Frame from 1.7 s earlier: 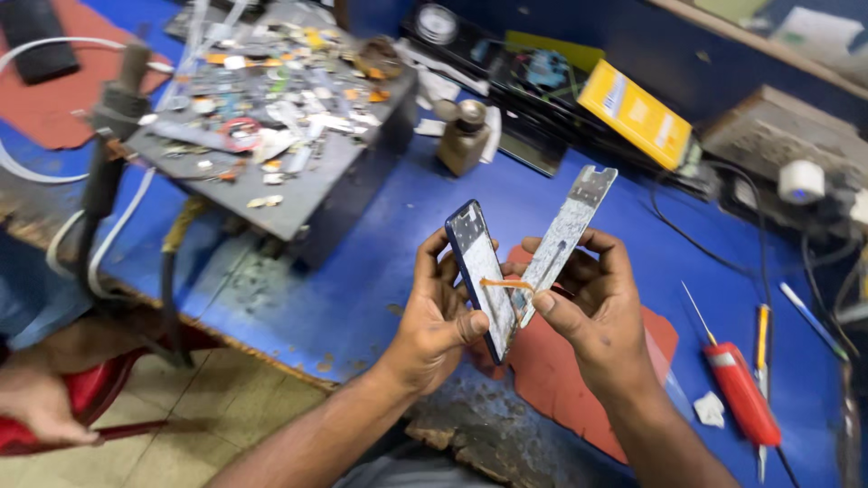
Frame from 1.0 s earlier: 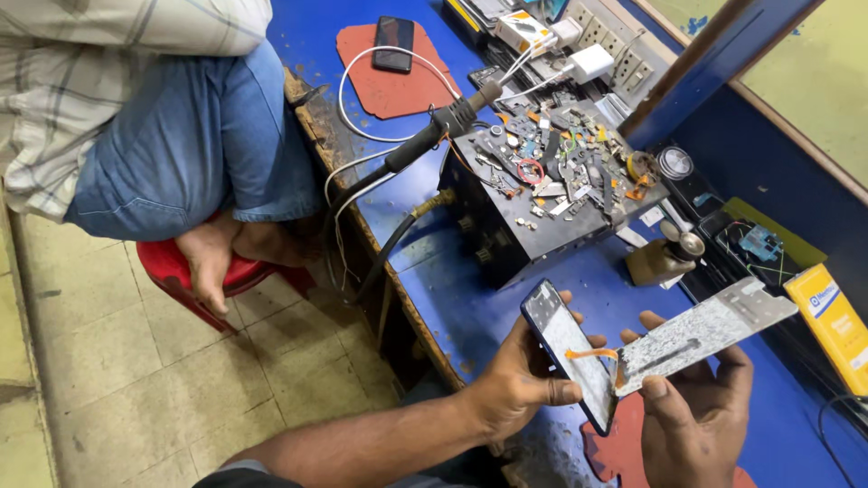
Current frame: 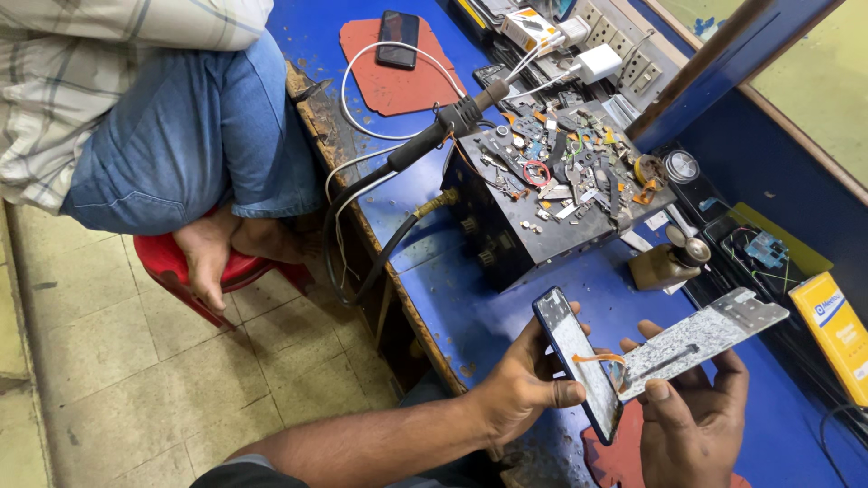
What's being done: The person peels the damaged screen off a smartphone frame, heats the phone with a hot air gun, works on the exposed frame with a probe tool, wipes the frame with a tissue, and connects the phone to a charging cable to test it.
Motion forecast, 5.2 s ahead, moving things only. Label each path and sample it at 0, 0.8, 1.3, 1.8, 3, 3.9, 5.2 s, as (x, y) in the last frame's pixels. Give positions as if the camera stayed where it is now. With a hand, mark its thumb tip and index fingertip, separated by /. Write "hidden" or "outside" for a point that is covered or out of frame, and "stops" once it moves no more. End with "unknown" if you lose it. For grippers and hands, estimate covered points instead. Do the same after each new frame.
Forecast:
smartphone frame: (578, 363) (589, 379) (573, 384) (591, 410) (671, 477) outside outside
phone screen with orange flex cable: (703, 342) (749, 435) (757, 465) outside outside outside outside
left hand: (582, 391)/(574, 307) (612, 452)/(580, 321) (585, 437)/(575, 322) (589, 460)/(594, 348) outside/(671, 409) outside outside
right hand: (654, 384)/(704, 336) (687, 467)/(738, 382) (666, 480)/(741, 409) outside/(762, 433) outside outside outside

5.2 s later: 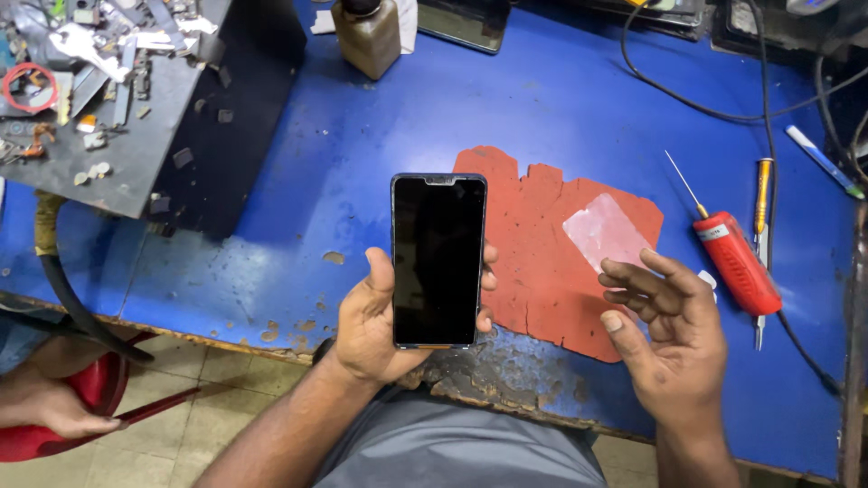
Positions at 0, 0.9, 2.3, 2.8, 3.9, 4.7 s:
smartphone frame: (438, 263) (592, 211) (324, 239) (308, 218) (250, 266) (186, 283)
phone screen with orange flex cable: (438, 259) (592, 208) (323, 237) (307, 216) (248, 262) (186, 277)
white charging cable: outside outside outside outside (9, 382) outside
left hand: (369, 247)/(468, 222) (540, 184)/(612, 172) outside outside (60, 424)/(86, 408) (93, 369)/(56, 362)
right hand: (607, 316)/(648, 257) (694, 282)/(704, 250) (320, 247)/(339, 216) (326, 226)/(306, 196) (273, 298)/(246, 252) (159, 305)/(202, 217)

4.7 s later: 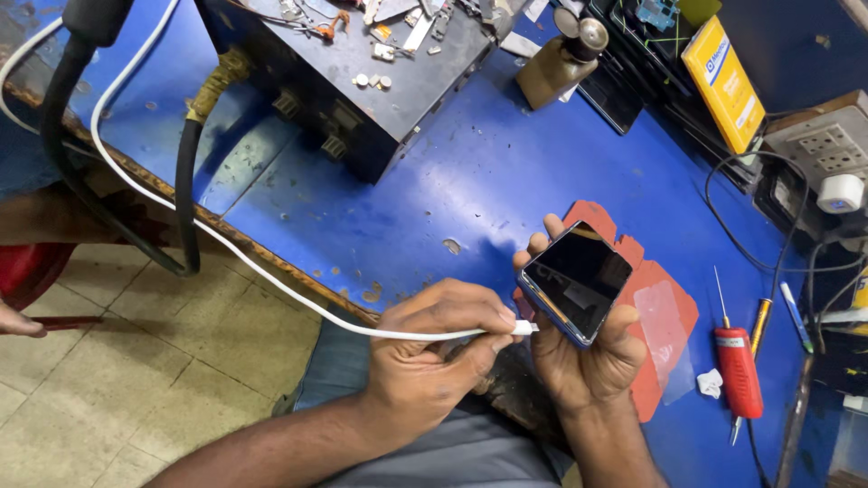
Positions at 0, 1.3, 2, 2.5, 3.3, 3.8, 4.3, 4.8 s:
smartphone frame: (574, 286) (636, 280) (625, 281) (629, 271) (652, 302) (761, 335) (746, 301) (733, 303)
phone screen with orange flex cable: (576, 281) (637, 280) (627, 282) (631, 271) (653, 302) (763, 336) (747, 302) (734, 304)
white charging cable: (231, 248) (291, 241) (303, 233) (290, 217) (411, 292) (478, 279) stops
clear plastic film: (665, 339) (665, 339) (665, 339) (665, 339) (665, 339) (665, 339) (679, 339) (703, 345)
left hand: (501, 341)/(507, 328) (510, 371)/(521, 354) (512, 293)/(527, 265) (534, 301)/(545, 248) (630, 334)/(684, 250) (711, 355)/(781, 293) (696, 325)/(768, 261) (680, 322)/(749, 267)
right hand: (642, 315)/(557, 223) (610, 326)/(661, 223) (607, 331)/(645, 235) (609, 319)/(644, 226) (684, 368)/(680, 322) (766, 378)/(827, 357) (782, 359)/(812, 336) (791, 355)/(824, 336)

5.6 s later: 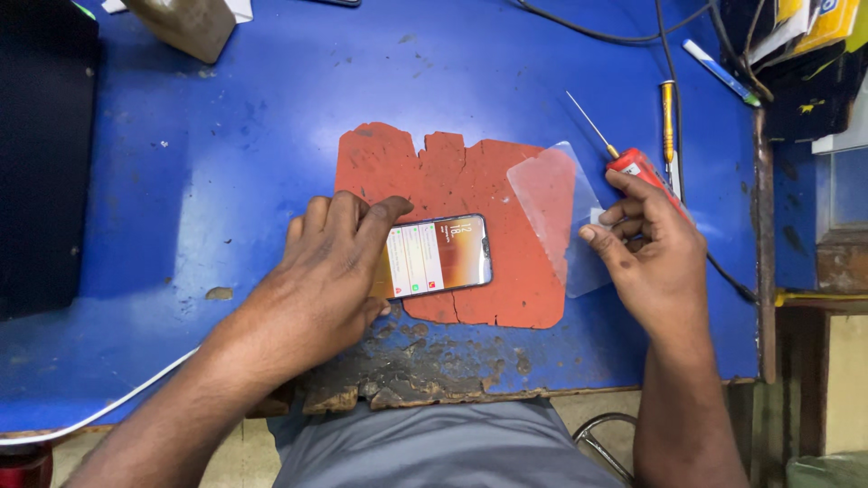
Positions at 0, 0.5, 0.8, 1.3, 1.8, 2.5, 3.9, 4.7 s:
smartphone frame: (418, 258) (419, 253) (427, 254) (434, 253) (414, 269) (337, 237) (395, 231) (387, 236)
phone screen with orange flex cable: (419, 258) (422, 251) (429, 254) (436, 252) (415, 268) (463, 226) (540, 232) (528, 237)
white charging cable: (115, 401) (115, 401) (115, 401) (115, 401) (115, 401) (96, 389) (109, 392) (109, 392)
clear plastic film: (559, 217) (556, 214) (557, 212) (559, 185) stops
left hand: (370, 300)/(400, 202) (377, 297)/(411, 194) (382, 297)/(414, 199) (394, 294)/(417, 207) (381, 315)/(406, 212) (212, 261)/(236, 242) (338, 217)/(330, 203) (281, 183)/(278, 177)
right hand: (583, 229)/(611, 176) (581, 219)/(614, 166) (583, 222)/(620, 167) (590, 217)/(626, 162) (452, 311)/(430, 207) (498, 267)/(490, 172) (567, 271)/(578, 195) (553, 277)/(568, 200)

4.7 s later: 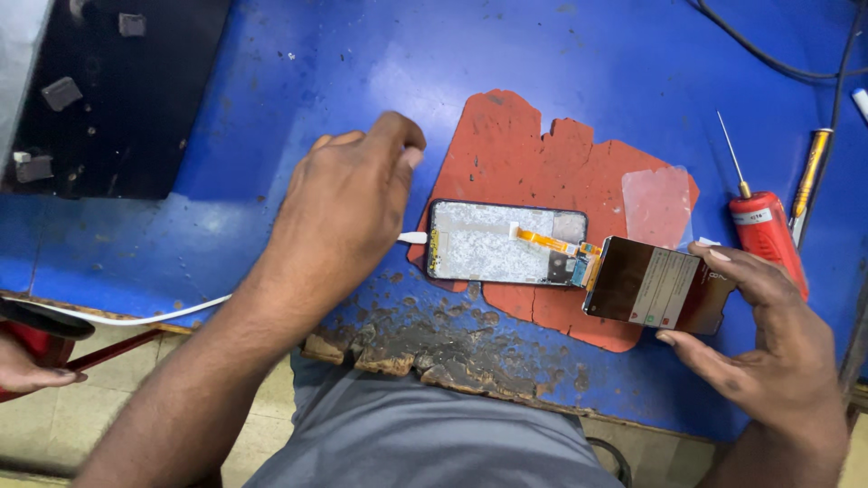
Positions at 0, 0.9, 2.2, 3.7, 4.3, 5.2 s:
smartphone frame: (506, 244) (506, 244) (419, 245) (375, 259) (377, 262) (384, 267)
phone screen with orange flex cable: (658, 287) (606, 298) (596, 297) stops
red rotary probe tool: (768, 244) (768, 244) (477, 400) (380, 428) (370, 422) (363, 415)
left hand: (416, 158)/(411, 149) (415, 186)/(387, 194) (337, 299)/(325, 204) (279, 316)/(246, 227) (275, 323)/(242, 234) (272, 331)/(237, 243)
right hand: (663, 334)/(718, 259) (641, 347)/(679, 271) (430, 404)/(453, 365) (317, 430)/(352, 407) (305, 433)/(340, 406) (291, 424)/(330, 393)

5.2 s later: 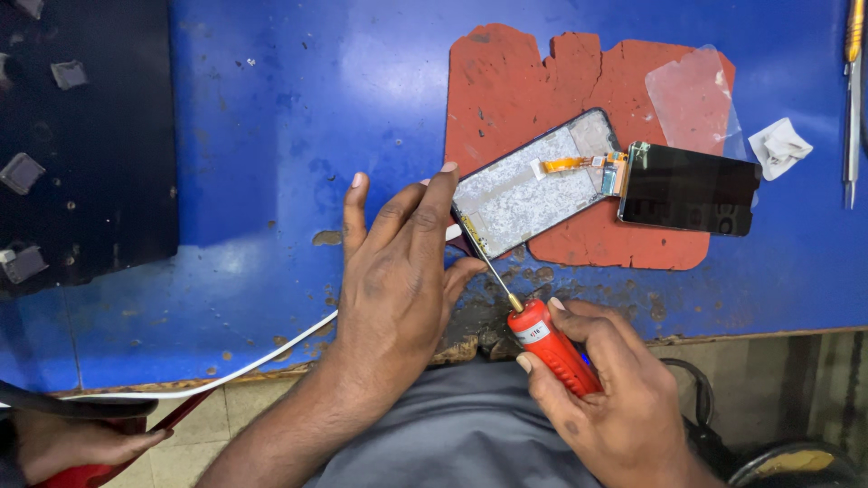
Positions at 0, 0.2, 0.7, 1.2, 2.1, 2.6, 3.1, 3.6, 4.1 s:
smartphone frame: (537, 184) (540, 184) (550, 179) (594, 160) (594, 160) (648, 118) (647, 98) (655, 105) (660, 114)
red rotary probe tool: (553, 348) (555, 345) (559, 329) (615, 306) outside outside outside outside outside
left hand: (481, 267)/(443, 166) (484, 267)/(453, 169) (497, 262)/(473, 158) (517, 253)/(476, 135) (465, 160)/(484, 61) (638, 186)/(598, 48) (626, 157)/(595, 3) (641, 156)/(617, 9) (662, 164)/(639, 25)
right hand: (528, 360)/(560, 316) (530, 358)/(563, 321) (536, 343)/(568, 302) (597, 319)/(617, 267) outside outside outside outside outside

